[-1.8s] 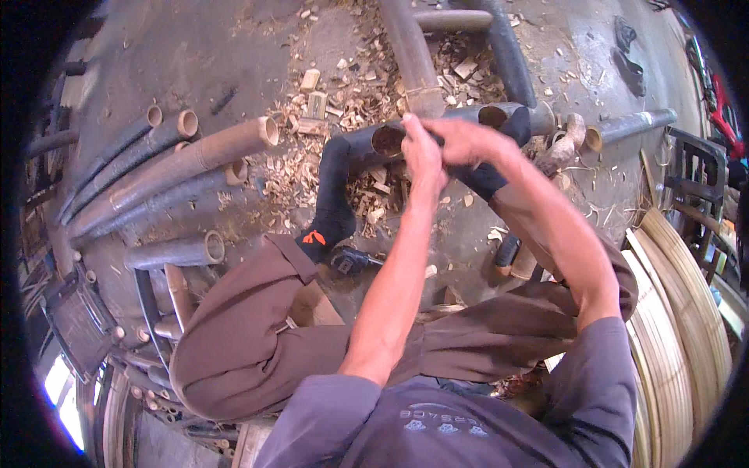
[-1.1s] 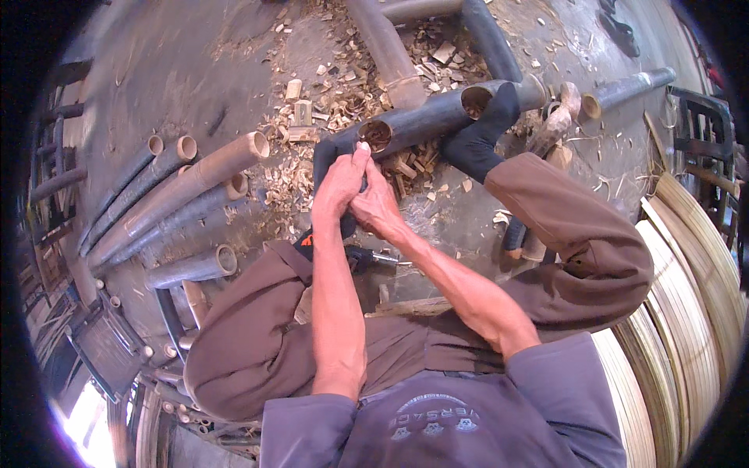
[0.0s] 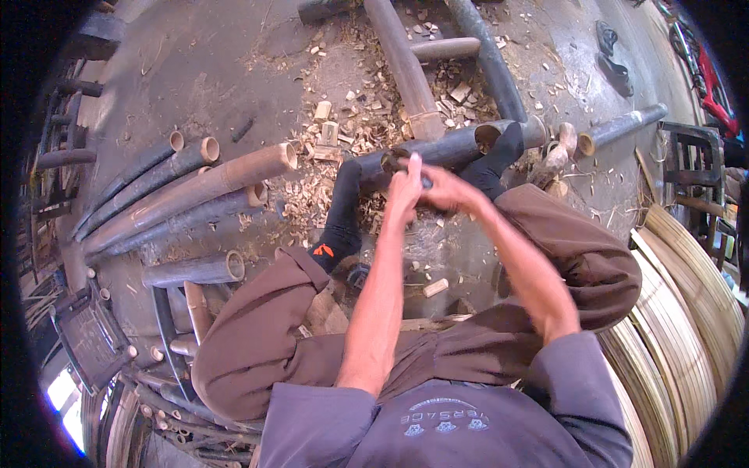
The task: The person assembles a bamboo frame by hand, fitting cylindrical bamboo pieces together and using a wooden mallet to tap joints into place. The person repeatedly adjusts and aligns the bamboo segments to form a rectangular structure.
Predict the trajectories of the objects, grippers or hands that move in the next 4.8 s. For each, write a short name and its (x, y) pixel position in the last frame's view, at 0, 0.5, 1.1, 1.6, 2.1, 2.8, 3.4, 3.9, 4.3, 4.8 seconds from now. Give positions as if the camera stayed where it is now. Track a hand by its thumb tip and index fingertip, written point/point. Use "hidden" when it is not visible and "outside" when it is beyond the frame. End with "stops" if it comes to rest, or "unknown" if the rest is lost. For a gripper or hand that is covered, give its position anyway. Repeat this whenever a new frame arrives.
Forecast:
dark-handled carving knife: (414, 173) (397, 193) (432, 88) (384, 133) (427, 145) (435, 147) (380, 136) (353, 157) (386, 132) (445, 168)
left hand: (415, 155)/(415, 176) (337, 107)/(347, 108) (335, 89)/(353, 89) (331, 97)/(347, 95) (413, 73)/(413, 79) (463, 88)/(462, 95) (385, 70)/(391, 74) (317, 134)/(326, 129) (356, 88)/(360, 91) (494, 143)/(492, 143)
right hand: (408, 190)/(403, 163) (400, 225)/(392, 188) (430, 36)/(410, 51) (352, 102)/(359, 107) (416, 82)/(410, 95) (464, 102)/(446, 99) (380, 85)/(390, 77) (333, 145)/(328, 138) (367, 103)/(368, 101) (490, 149)/(471, 132)

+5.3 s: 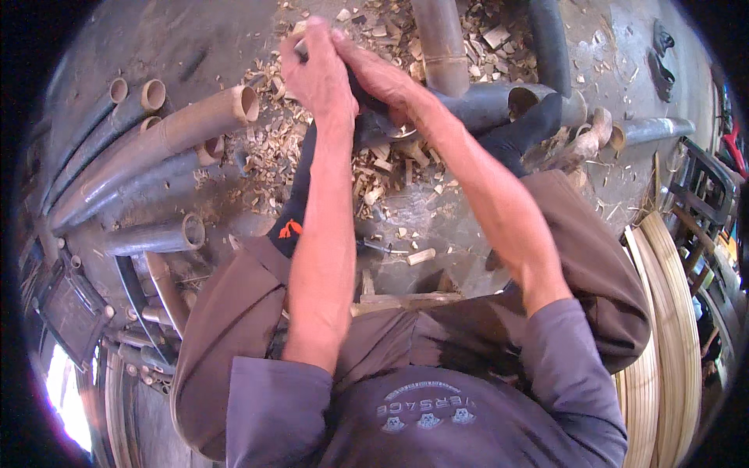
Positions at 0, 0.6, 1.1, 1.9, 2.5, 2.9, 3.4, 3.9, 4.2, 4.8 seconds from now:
dark-handled carving knife: (362, 99) (403, 78) (398, 81) (456, 199) (422, 148) (429, 147) (429, 149) (434, 155) (455, 141) (399, 137)
left hand: (317, 22)/(315, 33) (429, 6)/(442, 8) (412, 6)/(404, 5) (466, 138)/(462, 140) (445, 116)/(431, 116) (453, 140)/(422, 141) (435, 128)/(436, 138) (452, 126)/(434, 141) (444, 103)/(446, 117) (413, 134)/(386, 146)
right hand: (332, 35)/(313, 63) (424, 21)/(433, 11) (416, 23)/(381, 36) (438, 211)/(478, 162) (415, 150)/(435, 109) (396, 169)/(428, 127) (423, 169)/(433, 126) (425, 172)/(444, 128) (446, 153)/(441, 111) (383, 176)/(383, 135)

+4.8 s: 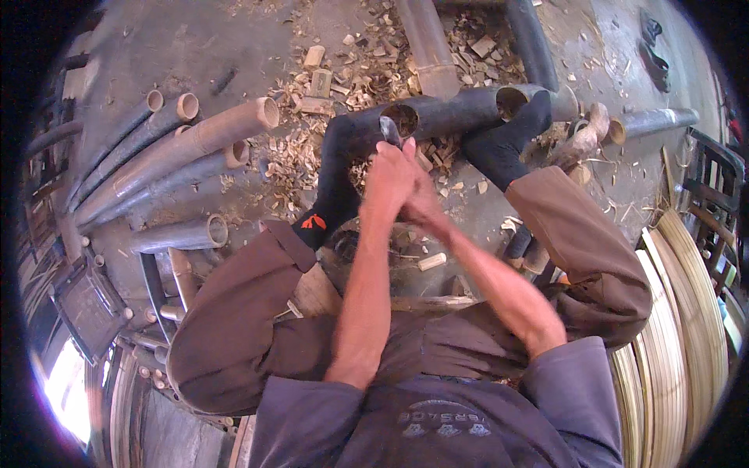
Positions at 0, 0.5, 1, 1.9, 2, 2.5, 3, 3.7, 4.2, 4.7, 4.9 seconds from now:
long brown bamboo pole: (173, 150) (173, 150) (173, 150) (154, 166) (161, 154) (234, 118) (144, 111) outside outside outside outside
dark-handled carving knife: (393, 140) (414, 170) (380, 150) (413, 226) stops
left hand: (407, 138)/(387, 154) (406, 138)/(398, 154) (372, 82)/(356, 83) (394, 110)/(380, 95) (364, 102)/(355, 94) (176, 162)/(212, 112) (100, 168)/(110, 135) outside (556, 31)/outside (580, 64)/outside (533, 65)/outside
right hand: (382, 177)/(383, 143) (393, 187)/(395, 141) (375, 138)/(389, 116) (261, 140)/(240, 97) (277, 125)/(255, 80) (517, 115)/(509, 48) (406, 129)/(407, 81) outside unknown

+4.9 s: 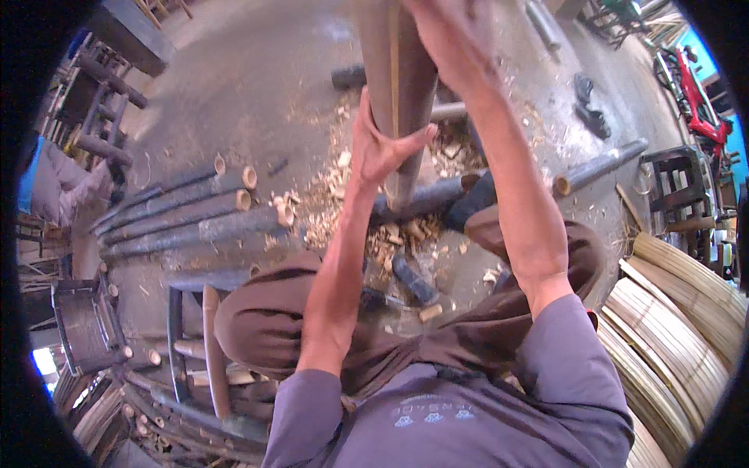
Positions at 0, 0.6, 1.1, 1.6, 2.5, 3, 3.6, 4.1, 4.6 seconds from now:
long brown bamboo pole: (398, 99) (394, 85) (385, 26) (301, 103) (236, 121) (234, 81) hidden hidden hidden
knobbly wooden mallet: (536, 197) (536, 197) (536, 197) (536, 197) (575, 218) outside hidden hidden hidden
left hand: (433, 130)/(395, 92) (434, 122)/(399, 88) outside outside (339, 33)/(294, 35) (374, 51)/(352, 47) unknown
right hand: outside (444, 5)/outside (589, 206)/(586, 202) (517, 216)/(536, 208) (565, 256)/(592, 243) outside unknown

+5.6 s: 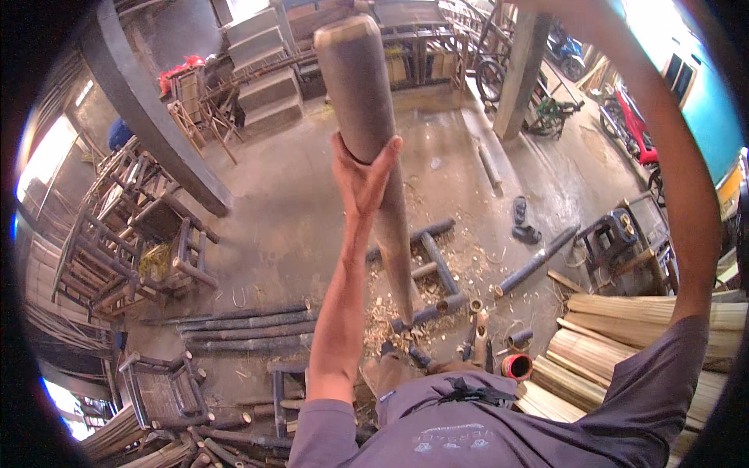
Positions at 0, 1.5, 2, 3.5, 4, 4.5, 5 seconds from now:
long brown bamboo pole: (384, 187) (337, 349) (337, 349) (392, 291) (368, 283) (361, 283) (375, 281)
dark-handled carving knife: (419, 357) (419, 357) (419, 357) (415, 356) (427, 334) (420, 321) (431, 349)
knobbly wooden mallet: hidden (462, 353) (486, 284) (471, 298) stops
left hand: (395, 140)/(358, 131) (369, 387)/(372, 391) (386, 314)/(389, 307) (399, 294)/(391, 280) (387, 291)/(379, 280) stops
right hand: outside (468, 373)/(478, 372) (481, 300)/(493, 299) (410, 353)/(419, 340) (422, 340)/(427, 333) (418, 325)/(422, 321) (423, 336)/(428, 334)

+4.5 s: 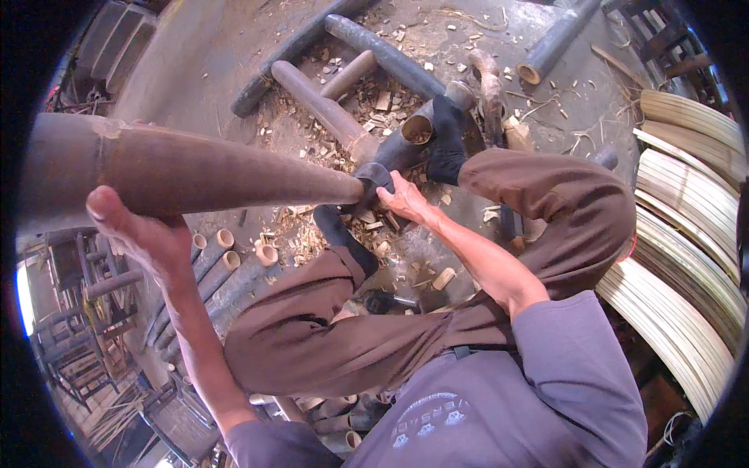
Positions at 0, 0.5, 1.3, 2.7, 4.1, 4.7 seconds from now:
long brown bamboo pole: (176, 170) (181, 147) (236, 129) (204, 128) (126, 353) (186, 312)
dark-handled carving knife: (379, 184) (430, 235) hidden (384, 294) stops
left hand: (90, 198)/(120, 149) (141, 171)/(129, 155) (178, 121)/(155, 110) (169, 106)/(136, 96) unknown
right hand: (382, 191)/(393, 179) (407, 210)/(417, 200) (298, 108)/(274, 127) (296, 109)/(286, 106) (267, 29)/(251, 45) (396, 189)/(363, 156)

